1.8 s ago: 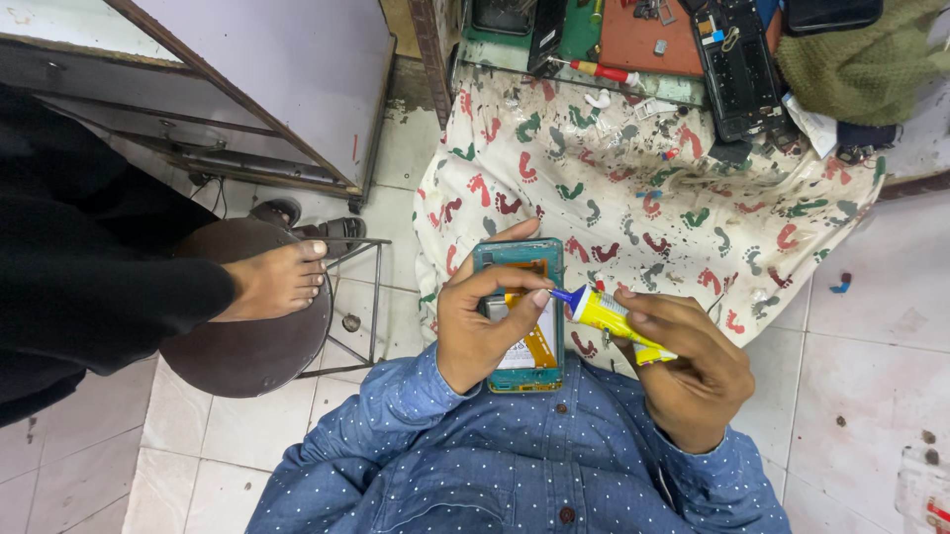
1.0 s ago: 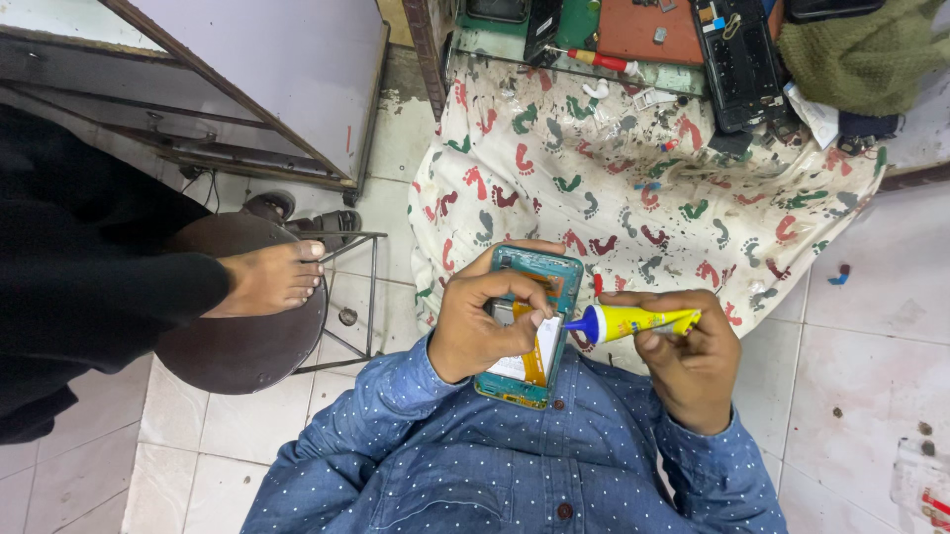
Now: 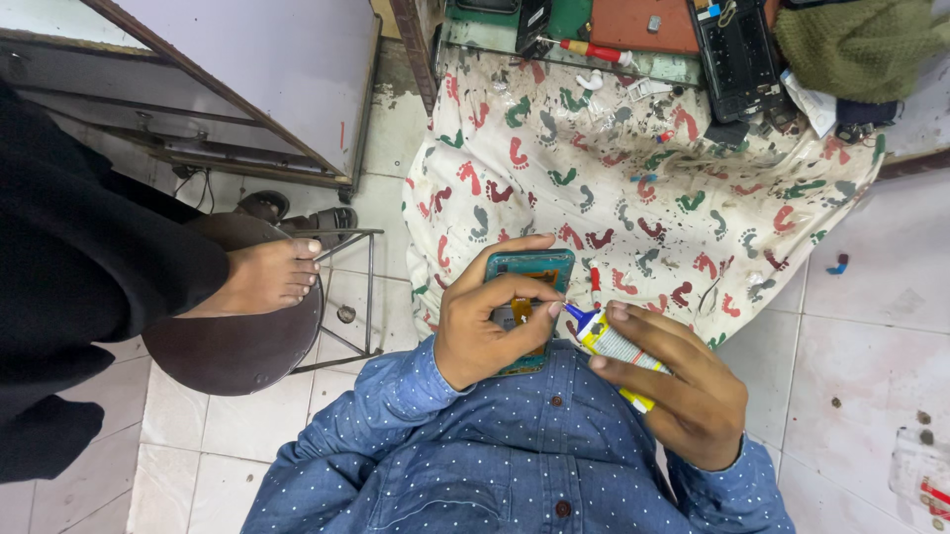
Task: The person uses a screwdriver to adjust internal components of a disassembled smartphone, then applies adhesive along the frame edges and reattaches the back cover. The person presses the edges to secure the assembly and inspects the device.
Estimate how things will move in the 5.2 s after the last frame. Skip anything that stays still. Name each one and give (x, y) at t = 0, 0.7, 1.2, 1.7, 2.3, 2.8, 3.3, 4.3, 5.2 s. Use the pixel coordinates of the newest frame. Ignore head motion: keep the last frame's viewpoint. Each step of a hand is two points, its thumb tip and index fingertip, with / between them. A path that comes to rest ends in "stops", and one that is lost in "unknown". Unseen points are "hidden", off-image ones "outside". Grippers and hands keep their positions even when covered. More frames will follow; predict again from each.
teal opened smartphone: (522, 313) (531, 338) (544, 346) (552, 357) (550, 353) (549, 351) (545, 347) (539, 345) (536, 336)
yellow glue tube: (616, 353) (621, 357) (652, 328) (630, 324) (641, 324) (655, 328) (664, 326) (656, 336) (631, 351)
left hand: (552, 310)/(553, 293) (538, 338)/(545, 329) (545, 338)/(549, 341) (569, 362)/(570, 353) (566, 353)/(565, 348) (557, 346)/(563, 340) (562, 342)/(563, 335) (551, 328)/(551, 326) (543, 309)/(544, 313)
right hand: (627, 378)/(602, 352) (619, 375)/(621, 352) (652, 343)/(662, 314) (619, 326)/(635, 305) (629, 324)/(643, 308) (642, 328)/(658, 311) (651, 326)/(666, 309) (647, 335)/(663, 321) (625, 348)/(636, 334)

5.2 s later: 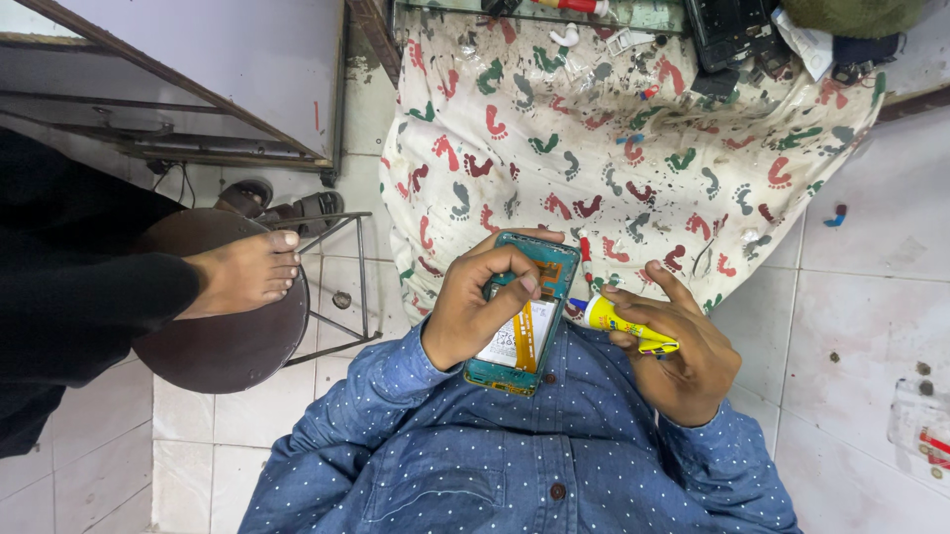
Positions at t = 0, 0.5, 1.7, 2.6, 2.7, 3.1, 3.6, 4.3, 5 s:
teal opened smartphone: (522, 314) (519, 307) (508, 289) (491, 271) (489, 270) (484, 265) (508, 256) (505, 248) (500, 248)
yellow glue tube: (623, 323) (614, 328) (595, 350) (591, 356) (592, 356) (591, 362) (667, 320) (486, 296) (483, 300)
left hand: (529, 285)/(530, 289) (523, 277)/(523, 284) (502, 250)/(507, 264) (474, 239)/(482, 249) (470, 235)/(480, 248) (464, 218)/(476, 235) (440, 200)/(519, 185) (417, 233)/(503, 179) (418, 233)/(499, 182)
right hand: (617, 321)/(628, 305) (605, 328)/(616, 313) (585, 353)/(596, 334) (580, 360)/(588, 338) (579, 360)/(587, 338) (585, 366)/(593, 346) (653, 326)/(684, 304) (506, 309)/(481, 274) (500, 315)/(480, 282)

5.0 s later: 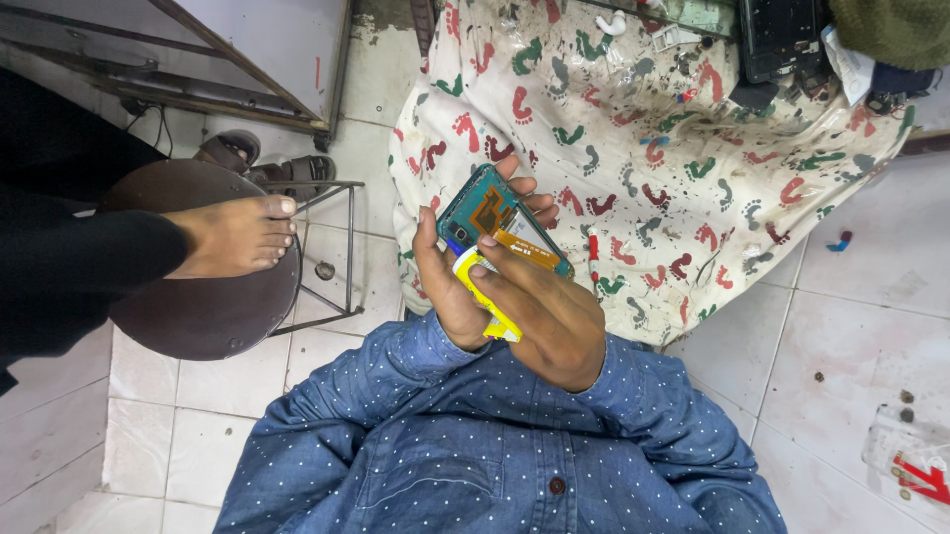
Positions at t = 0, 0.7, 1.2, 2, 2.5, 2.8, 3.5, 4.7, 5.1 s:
teal opened smartphone: (503, 234) (497, 232) (488, 228) (473, 221) (457, 219) (447, 213) (433, 207) (446, 216) (448, 218)
yellow glue tube: (482, 289) (479, 302) (483, 308) (503, 320) (512, 323) (520, 325) (532, 327) (557, 302) (561, 296)
left hand: (417, 209)/(509, 163) (403, 212)/(482, 157) (394, 206)/(467, 152) (369, 197)/(446, 142) (348, 200)/(425, 140) (333, 198)/(410, 135) (314, 195)/(391, 127) (329, 184)/(420, 133) (332, 185)/(425, 135)
right hand: (498, 306)/(483, 270) (498, 309)/(482, 282) (502, 318)/(487, 287) (515, 327)/(508, 301) (520, 335)/(517, 306) (522, 334)/(525, 306) (539, 336)/(537, 309) (574, 314)/(564, 285) (583, 313)/(569, 277)

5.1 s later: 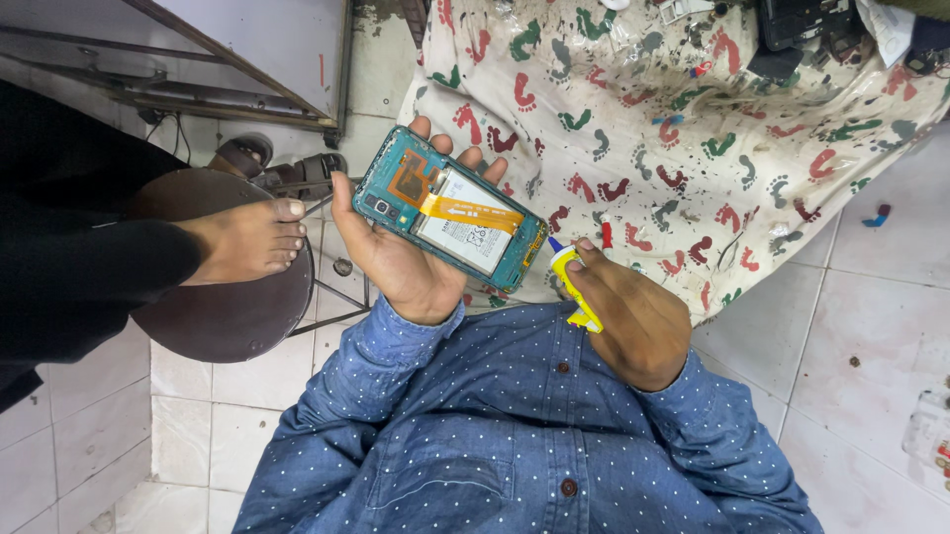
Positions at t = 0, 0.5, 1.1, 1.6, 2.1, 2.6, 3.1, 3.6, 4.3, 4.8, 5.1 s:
teal opened smartphone: (451, 208) (454, 213) (473, 217) (502, 228) (506, 230) (508, 229) (505, 227) (502, 223) (486, 218) (472, 214) (464, 211)
yellow glue tube: (573, 285) (577, 287) (583, 315) (510, 274) (505, 281) (506, 284) (506, 293) (511, 299) (514, 306) (519, 308) (522, 309)
left hand: (330, 179)/(423, 122) (343, 165)/(444, 122) (357, 185)/(460, 132) (415, 201)/(519, 159) (423, 198)/(527, 160) (426, 198)/(527, 160) (416, 197)/(519, 157) (412, 193)/(514, 153) (389, 189)/(491, 142) (368, 188)/(469, 134) (360, 187)/(456, 131)
right hand: (597, 302)/(580, 265) (601, 306)/(583, 267) (581, 327)/(591, 281) (538, 290)/(508, 241) (546, 302)/(505, 252) (543, 305)/(504, 258) (527, 306)/(506, 268) (527, 315)/(510, 275) (539, 322)/(512, 282) (552, 326)/(516, 288) (545, 322)/(521, 287)

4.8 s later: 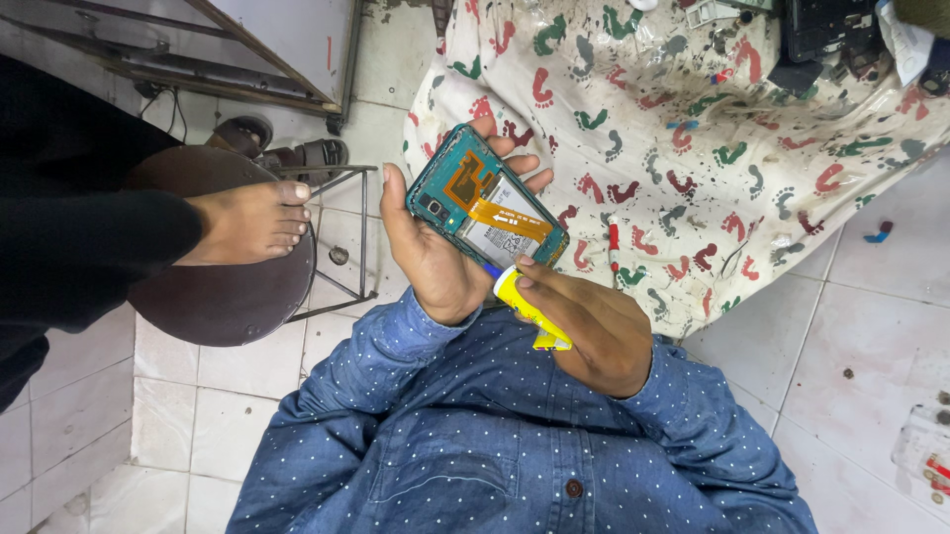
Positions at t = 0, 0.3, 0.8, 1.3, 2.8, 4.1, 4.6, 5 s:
teal opened smartphone: (485, 206) (477, 203) (470, 198) (462, 194) (447, 189) (467, 195) (484, 205) (483, 205)
yellow glue tube: (527, 304) (531, 305) (533, 307) (538, 307) (561, 298) (626, 217) (656, 207) (656, 207)
left hand: (381, 173)/(487, 124) (373, 172)/(474, 121) (360, 168)/(461, 112) (347, 163)/(448, 106) (325, 155)/(428, 95) (358, 116)/(468, 91) (435, 115)/(518, 133) (439, 111)/(521, 137)
right hand: (558, 324)/(527, 283) (552, 319)/(532, 283) (557, 323)/(535, 284) (548, 319)/(540, 283) (572, 313)/(566, 274) (624, 233)/(646, 186) (620, 226)/(624, 229) (683, 174)/(693, 160)

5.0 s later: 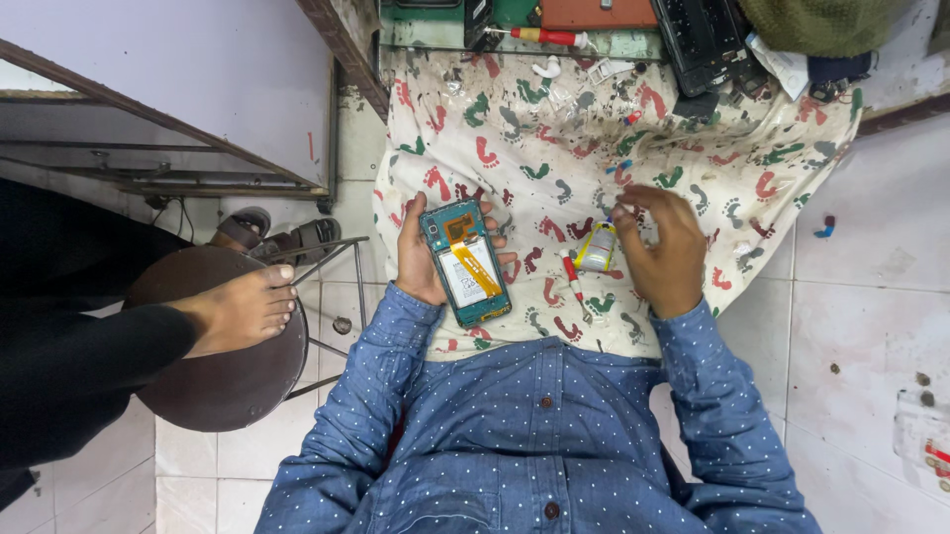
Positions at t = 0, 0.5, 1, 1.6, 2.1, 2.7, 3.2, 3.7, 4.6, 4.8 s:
black phone housing: (702, 37) (709, 19) outside outside outside outside outside outside hidden hidden
right hand: (621, 212)/(627, 199) (684, 98)/(701, 53) (684, 36)/outside (656, 170)/(635, 141) (579, 262)/(596, 272) (595, 302)/(588, 276) (583, 324)/(600, 236) (614, 198)/(608, 179) outside outside

